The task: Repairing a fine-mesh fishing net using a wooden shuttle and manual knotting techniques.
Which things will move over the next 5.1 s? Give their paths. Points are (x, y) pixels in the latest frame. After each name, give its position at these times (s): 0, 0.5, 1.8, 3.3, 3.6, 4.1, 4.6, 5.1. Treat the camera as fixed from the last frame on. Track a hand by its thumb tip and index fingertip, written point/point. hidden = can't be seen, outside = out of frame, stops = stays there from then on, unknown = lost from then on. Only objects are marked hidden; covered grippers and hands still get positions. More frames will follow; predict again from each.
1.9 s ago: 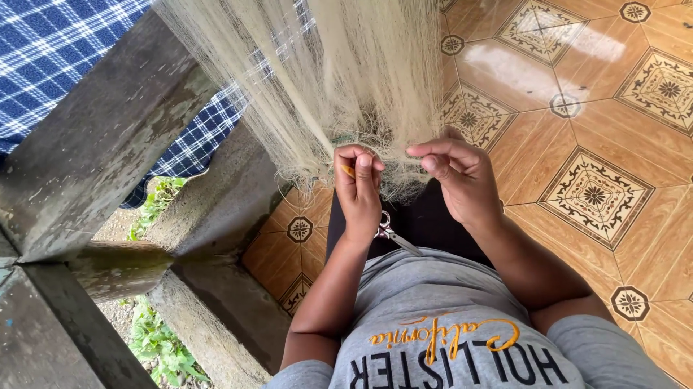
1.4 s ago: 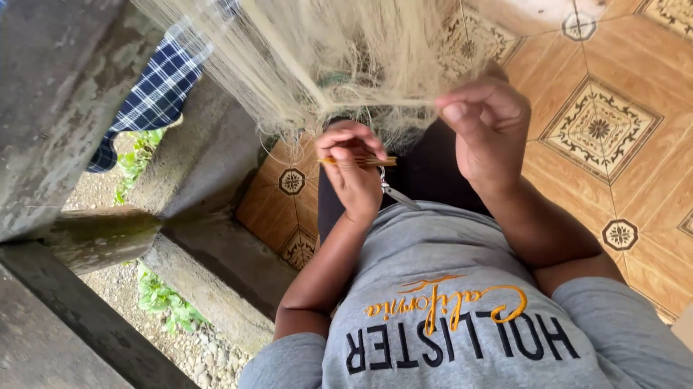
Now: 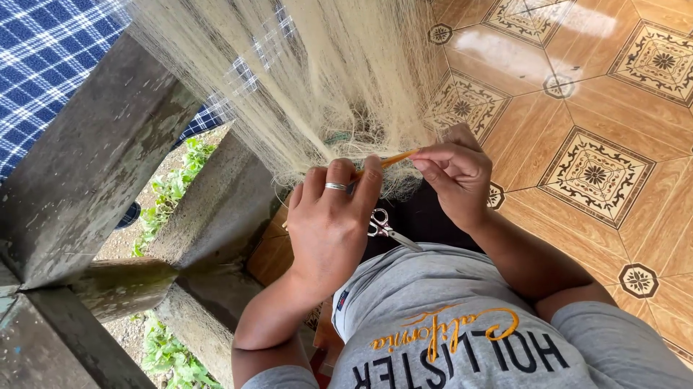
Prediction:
wooden netting shuttle: (357, 179) (373, 158) (463, 243) (429, 240) (425, 234) (426, 231) (422, 259) (380, 197)
pale fine-mesh fishing net: (310, 86) (311, 82) (320, 98) (327, 105) (328, 105) (326, 103) (326, 101) (322, 98)
left hand: (361, 166)/(373, 160) (373, 150)/(385, 146) (477, 254)/(494, 253) (442, 240)/(444, 230) (436, 233)/(437, 226) (437, 229)/(434, 225) (423, 263)/(433, 249) (406, 190)/(416, 167)
right hand: (418, 161)/(415, 158) (413, 165)/(414, 161) (447, 170)/(427, 169) (443, 163)/(439, 158) (442, 164)/(438, 161) (448, 162)/(442, 161) (447, 162)/(443, 161) (443, 165)/(439, 161)

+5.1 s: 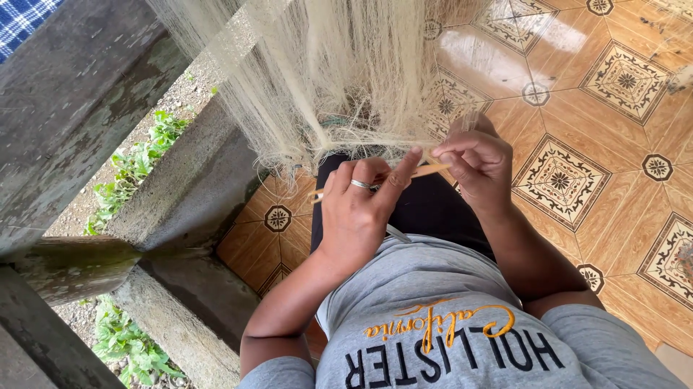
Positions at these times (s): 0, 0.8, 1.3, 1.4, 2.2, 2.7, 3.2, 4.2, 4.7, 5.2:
wooden netting shuttle: (381, 183) (377, 175) (381, 167) (385, 166) (424, 163) (511, 273) (442, 285) (365, 182) (363, 172) (364, 175)
left hand: (408, 177)/(420, 153) (389, 165)/(407, 150) (395, 154)/(412, 152) (399, 153)/(416, 149) (457, 159)/(463, 164) (539, 300)/(543, 308) (452, 287)/(454, 279) (407, 172)/(411, 169) (406, 155)/(403, 162) (395, 156)/(404, 144)
right hand: (441, 156)/(436, 153) (438, 156)/(435, 153) (435, 158)/(436, 155) (432, 162)/(432, 156) (432, 153)/(428, 172) (441, 166)/(438, 164) (455, 160)/(452, 160) (459, 153)/(452, 155) (440, 150)/(443, 153) (429, 152)/(436, 156)

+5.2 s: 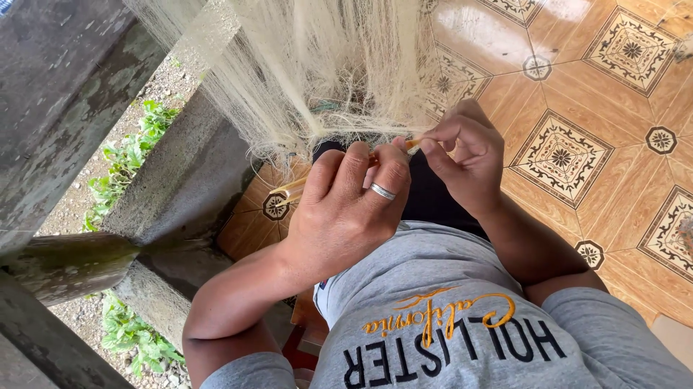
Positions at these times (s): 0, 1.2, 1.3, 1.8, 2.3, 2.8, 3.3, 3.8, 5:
wooden netting shuttle: (353, 169) (370, 165) (376, 166) (416, 199) (464, 286) (371, 207) (383, 191) (361, 198) (368, 197)
pale fine-mesh fishing net: (316, 70) (317, 73) (318, 71) (317, 75) (315, 88) (318, 91) (323, 94) (326, 88) (323, 86)
left hand: (385, 147)/(394, 135) (397, 160)/(413, 154) (400, 163)/(413, 167) (432, 190)/(444, 189) (485, 337)/(522, 319) (381, 216)/(404, 177) (402, 195)/(406, 176) (382, 197)/(388, 191) (383, 196)/(387, 194)
right hand: (422, 142)/(430, 146) (420, 151)/(424, 152) (420, 155)/(425, 152) (419, 152)/(424, 153) (434, 142)/(429, 142) (436, 149)/(435, 148) (440, 155)/(441, 147) (444, 156)/(445, 149) (449, 152)/(443, 153)

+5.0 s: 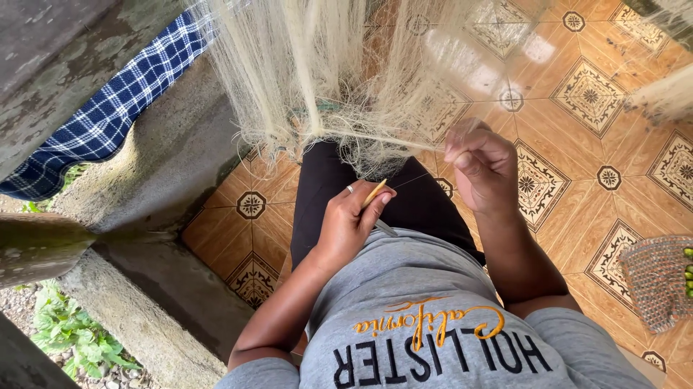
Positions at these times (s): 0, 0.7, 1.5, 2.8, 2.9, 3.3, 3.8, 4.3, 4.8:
wooden netting shuttle: (372, 194) (367, 190) (384, 196) (394, 189) (393, 189) (353, 199) (388, 169) (388, 163) (391, 160)
pale fine-mesh fishing net: (340, 78) (339, 72) (339, 71) (342, 65) (341, 65) (339, 65) (335, 63) stops
left hand: (389, 195)/(392, 194) (380, 190)/(385, 191) (398, 197)/(403, 196) (409, 188)/(397, 202) (408, 188)/(394, 201) (367, 198)/(389, 175) (429, 175)/(422, 141) (416, 153)/(409, 145) (419, 150)/(414, 145)
right hand: (458, 159)/(449, 159) (452, 158)/(447, 156) (454, 157)/(452, 156) (453, 143)/(443, 145) (450, 145)/(442, 147) (456, 142)/(449, 145) (446, 156)/(440, 152) (452, 162)/(449, 162) (452, 167)/(449, 166)

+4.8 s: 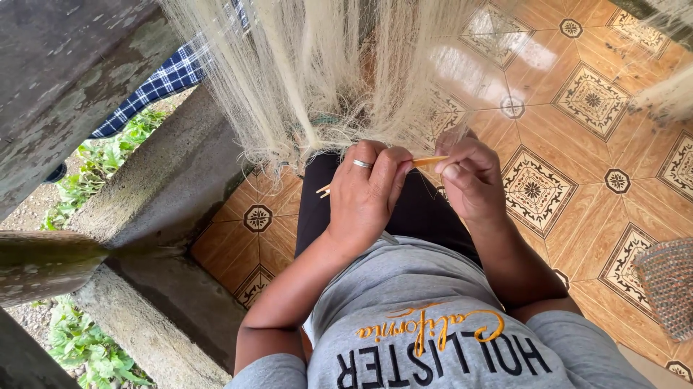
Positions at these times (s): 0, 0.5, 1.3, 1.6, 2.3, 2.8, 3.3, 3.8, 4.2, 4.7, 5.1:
wooden netting shuttle: (384, 171) (384, 171) (385, 170) (386, 171) (419, 173) (481, 254) (414, 258) (336, 205) (405, 204) (365, 168) (368, 171)
left hand: (411, 160)/(406, 155) (411, 163)/(406, 156) (411, 162)/(406, 155) (411, 161)/(408, 156) (447, 163)/(465, 159) (498, 276)/(506, 287) (413, 270)/(427, 258) (324, 206)/(316, 205) (406, 191)/(422, 197) (395, 166)/(414, 165) (407, 162)/(412, 165)
right hand: (448, 175)/(445, 174) (447, 173)/(447, 174) (446, 173)/(446, 171) (446, 171)/(446, 170) (434, 170)/(432, 176) (438, 165)/(438, 166) (442, 167)/(436, 169) (443, 166)/(435, 166) (447, 169)/(439, 168) (443, 166)/(437, 166) (443, 164)/(437, 165)

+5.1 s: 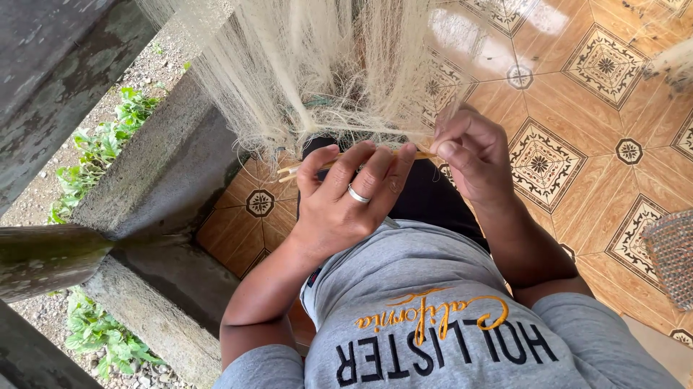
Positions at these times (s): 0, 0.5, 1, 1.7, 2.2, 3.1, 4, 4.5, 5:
wooden netting shuttle: (360, 162) (372, 168) (378, 187) (463, 240) (377, 187) (358, 198) (366, 195) (369, 197) (381, 216)
left hand: (400, 152)/(406, 155) (416, 170)/(410, 178) (415, 187)/(429, 191) (484, 298)/(492, 296) (409, 187)/(389, 145) (377, 190)/(381, 201) (381, 190)/(381, 208) (385, 193)/(383, 211) (399, 210)/(390, 226)
right hand: (440, 150)/(435, 151) (445, 139)/(441, 141) (446, 137)/(442, 139) (438, 131)/(431, 133) (437, 125)/(432, 127) (439, 125)/(432, 126) (415, 150)/(412, 145) (419, 147)/(415, 144) (435, 128)/(424, 123)

